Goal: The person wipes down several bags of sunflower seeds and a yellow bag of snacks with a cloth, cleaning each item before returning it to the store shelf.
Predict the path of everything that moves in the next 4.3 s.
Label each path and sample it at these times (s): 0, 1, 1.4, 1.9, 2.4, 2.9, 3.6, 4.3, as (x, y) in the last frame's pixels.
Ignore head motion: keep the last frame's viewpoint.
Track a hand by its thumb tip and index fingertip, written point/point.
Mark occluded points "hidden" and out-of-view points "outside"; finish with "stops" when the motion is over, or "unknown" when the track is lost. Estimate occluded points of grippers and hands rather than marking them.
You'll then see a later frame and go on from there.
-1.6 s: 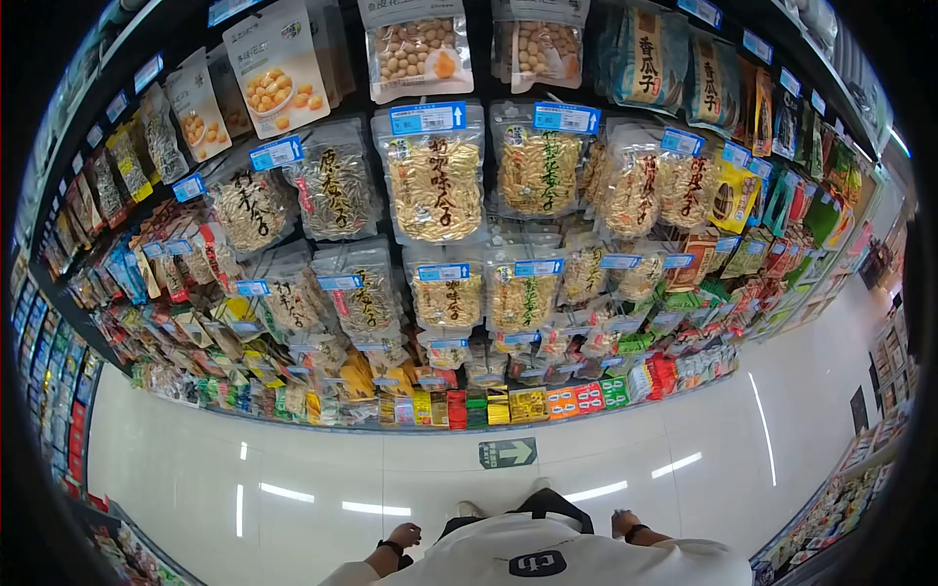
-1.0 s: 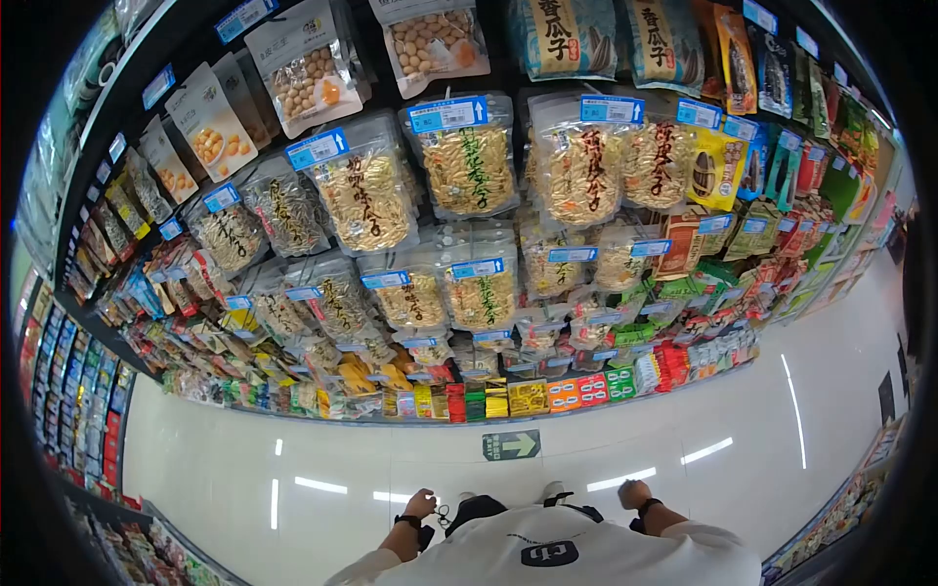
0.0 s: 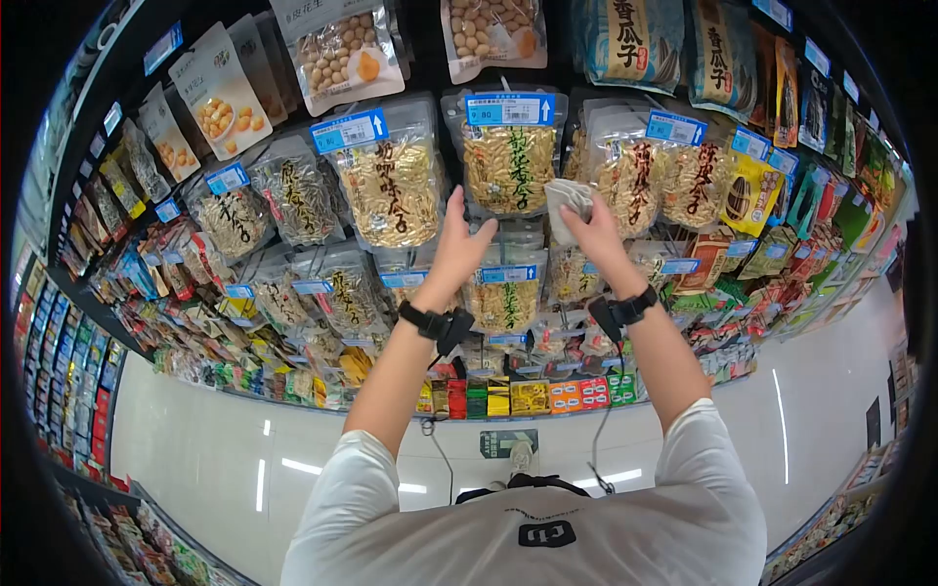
grey-white cloth: (567, 207) (566, 245) (492, 310) (521, 339) (540, 351) (534, 347) (543, 355) (576, 319)
clear sunflower seed bag with green lettering: (507, 158) (509, 217) (536, 301) (523, 394) (502, 391) (529, 366) (511, 304) (510, 315)
left hand: (492, 218)/(459, 185) (498, 242)/(471, 209) (520, 353)/(497, 313) (508, 419)/(498, 377) (489, 415)/(468, 376) (520, 390)/(501, 355) (508, 351)/(479, 328) (494, 335)/(462, 325)
right hand: (562, 207)/(571, 189) (561, 245)/(565, 224) (509, 319)/(511, 286) (515, 355)/(512, 332) (544, 351)/(548, 326) (564, 348)/(562, 321) (557, 358)/(556, 321) (579, 331)/(583, 306)

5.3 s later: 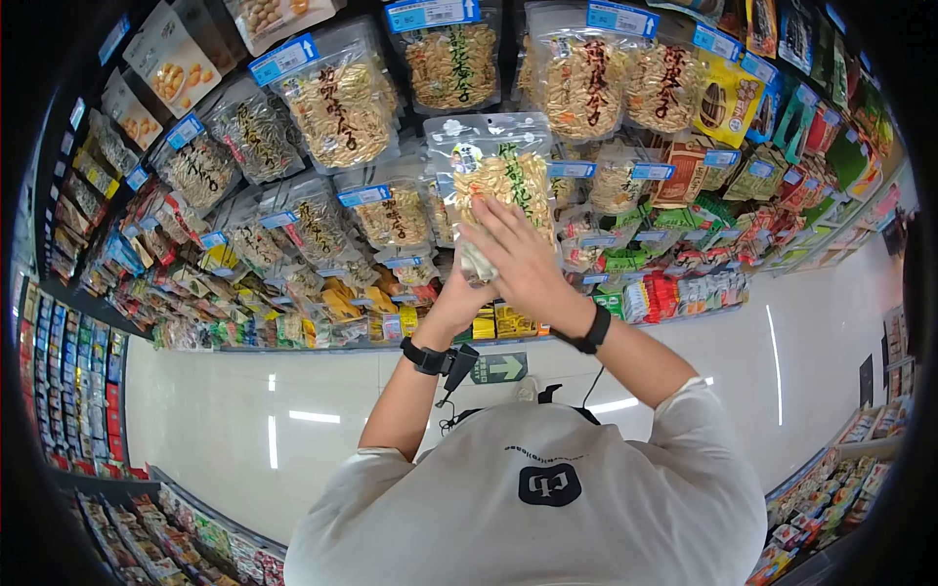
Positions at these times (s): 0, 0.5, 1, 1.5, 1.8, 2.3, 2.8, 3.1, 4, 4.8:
grey-white cloth: (473, 261) (470, 229) (483, 290) (527, 249) (510, 204) (512, 205) (514, 206) (559, 164) (487, 199) (470, 244)
clear sunflower seed bag with green lettering: (495, 188) (492, 196) (452, 185) (446, 198) (481, 180) (490, 198) (473, 236) (481, 239) (510, 269) (493, 226)
left hand: (505, 281)/(483, 230) (509, 286)/(479, 234) (441, 238)/(466, 233) (442, 233)/(468, 226) (508, 248)/(461, 196) (443, 238)/(412, 207) (462, 271)/(448, 242) (475, 281)/(463, 250) (494, 300)/(477, 256) (490, 274)/(472, 241)
right hand: (491, 258)/(473, 228) (499, 235)/(465, 204) (505, 285)/(465, 284) (543, 251)/(510, 243) (489, 221)/(507, 186) (521, 226)/(522, 209) (514, 209)/(519, 181) (545, 158)/(562, 149) (505, 208)/(491, 181) (486, 250)/(463, 217)

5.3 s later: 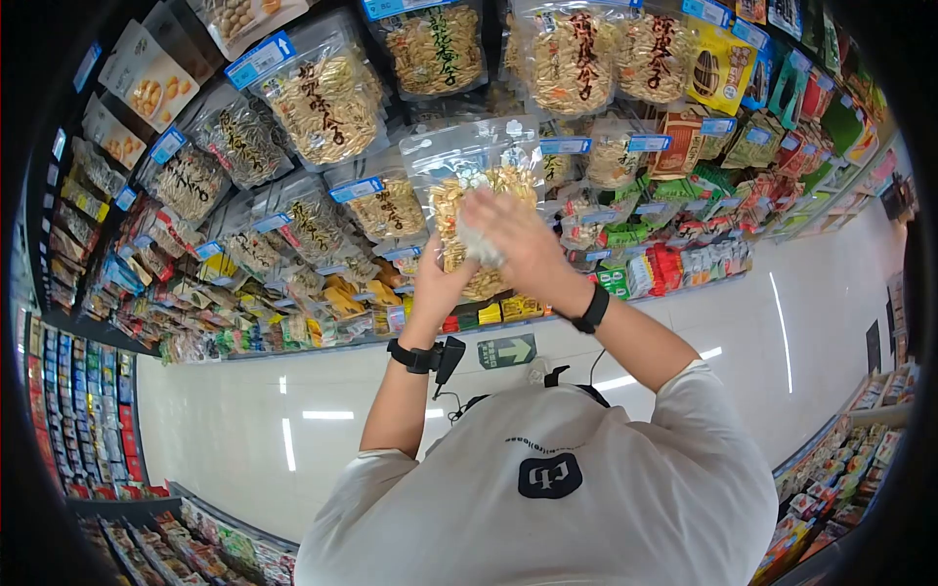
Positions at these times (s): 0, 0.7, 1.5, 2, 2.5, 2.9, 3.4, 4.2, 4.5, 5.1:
grey-white cloth: (478, 240) (483, 257) (538, 213) (471, 278) (495, 214) (504, 242) (553, 211) (542, 202) (500, 286) (476, 233)
clear sunflower seed bag with green lettering: (476, 198) (454, 189) (437, 191) (425, 196) (421, 203) (426, 206) (428, 209) (407, 219) (398, 222) (435, 178)
left hand: (481, 253)/(461, 224) (459, 231)/(444, 213) (439, 228)/(429, 216) (400, 228)/(433, 212) (402, 232)/(444, 206) (390, 230)/(432, 202) (396, 226)/(425, 204) unknown
right hand: (509, 227)/(479, 199) (508, 255)/(476, 230) (544, 232)/(530, 195) (493, 272)/(456, 253) (508, 223)/(490, 188) (522, 250)/(494, 220) (552, 215)/(549, 187) (526, 208)/(533, 190) (508, 288)/(490, 268) (444, 254)/(472, 215)

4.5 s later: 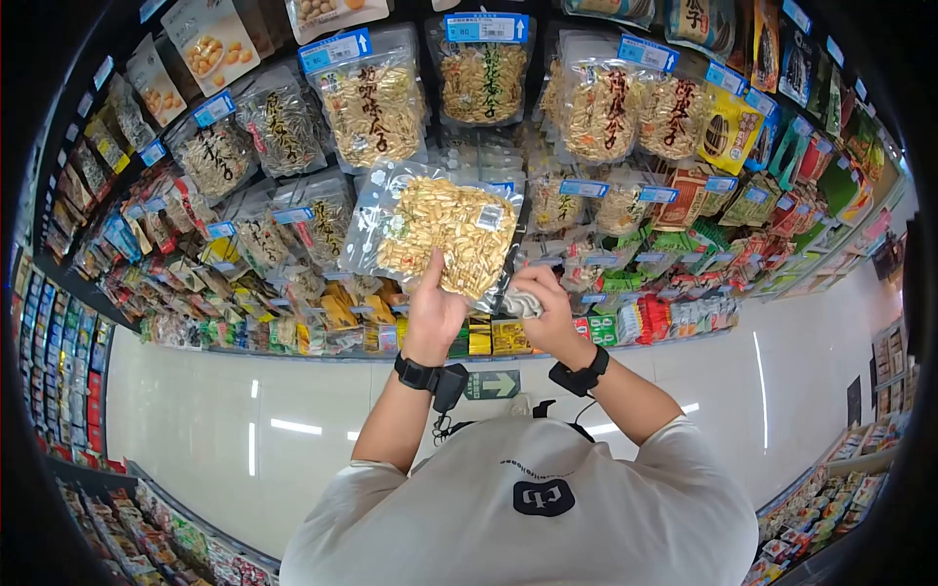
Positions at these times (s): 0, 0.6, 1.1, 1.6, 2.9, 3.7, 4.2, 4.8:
grey-white cloth: (522, 303) (516, 248) (560, 183) (554, 127) (539, 110) (541, 122) (542, 118) (557, 144)
clear sunflower seed bag with green lettering: (437, 231) (482, 194) (496, 167) (492, 127) (483, 92) stops
left hand: (434, 249)/(452, 234) (520, 279)/(489, 211) (452, 137)/(428, 107) (457, 19)/(465, 1) (405, 154)/(413, 150) (391, 365)/(398, 361) (392, 355)/(399, 352) (400, 353)/(407, 351)
right hand: (528, 307)/(516, 285) (484, 263)/(513, 232) (539, 179)/(548, 161) (535, 124)/(542, 113) (524, 89)/(528, 92) (527, 114)/(528, 110) (529, 114)/(529, 111) (542, 143)/(546, 137)

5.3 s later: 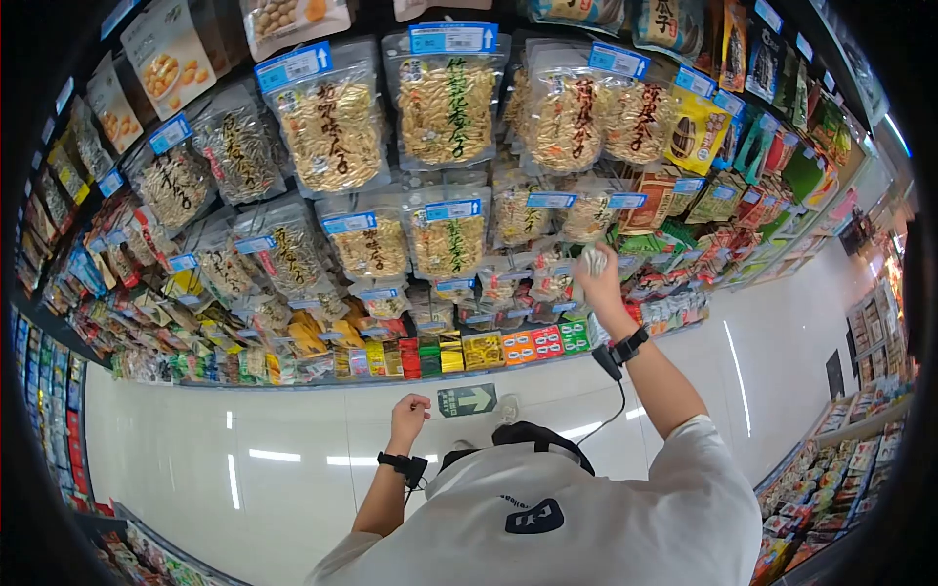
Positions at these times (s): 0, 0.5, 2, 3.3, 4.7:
grey-white cloth: (594, 261) hidden (630, 406) (585, 265) (590, 254)
left hand: (419, 403)/(427, 402) (430, 469)/(428, 469) (463, 457)/(464, 460) (572, 268)/(576, 254) (587, 256)/(584, 253)
right hand: (573, 266)/(592, 249) (620, 447)/(618, 443) (622, 422)/(627, 406) (605, 264)/(601, 258) (607, 277)/(607, 262)

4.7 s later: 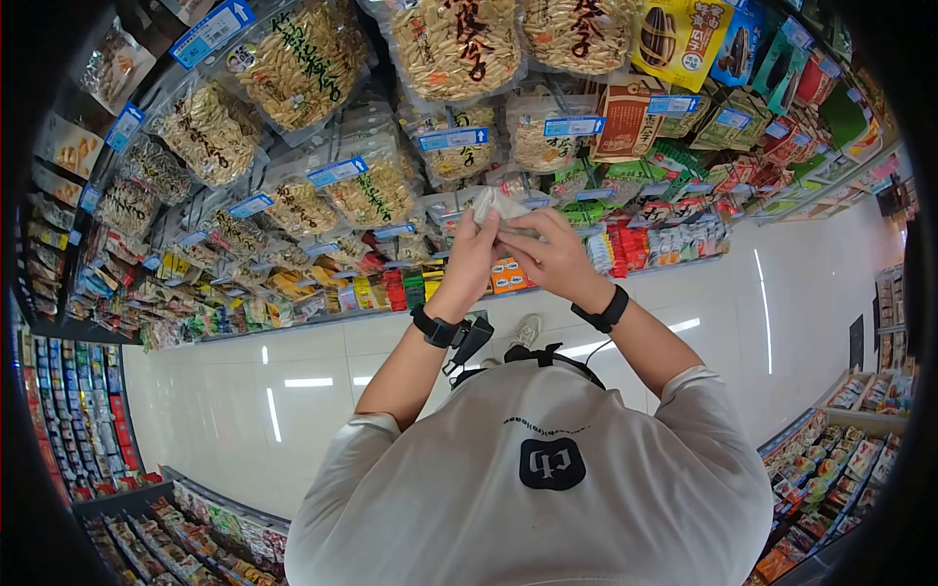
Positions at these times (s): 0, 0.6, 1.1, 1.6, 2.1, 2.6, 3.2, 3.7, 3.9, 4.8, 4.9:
grey-white cloth: (495, 211) (501, 210) (494, 166) (525, 35) (572, 77) (509, 156) (490, 169) (572, 119) (582, 116) (479, 202) (507, 150)
clear sunflower seed bag with red lettering: (457, 37) (457, 37) (457, 37) (451, 37) (469, 75) (509, 221) (508, 222) (498, 196) (494, 186) (510, 152) (512, 168)
left hand: (494, 213)/(498, 205) (501, 214)/(506, 207) (503, 173)/(488, 172) (441, 60)/(387, 51) (455, 110)/(446, 92) (510, 260)/(497, 235) (505, 260)/(489, 236) (493, 240)/(482, 219) (491, 228)/(479, 209) (506, 214)/(494, 189) (514, 217)/(500, 192)
right hand: (515, 245)/(511, 226) (499, 249)/(511, 171) (510, 186)/(503, 123) (504, 34)/(513, 26) (545, 75)/(566, 60) (516, 184)/(491, 131) (502, 178)/(488, 127) (569, 136)/(573, 107) (583, 129)/(592, 96) (498, 198)/(467, 169) (512, 176)/(488, 138)

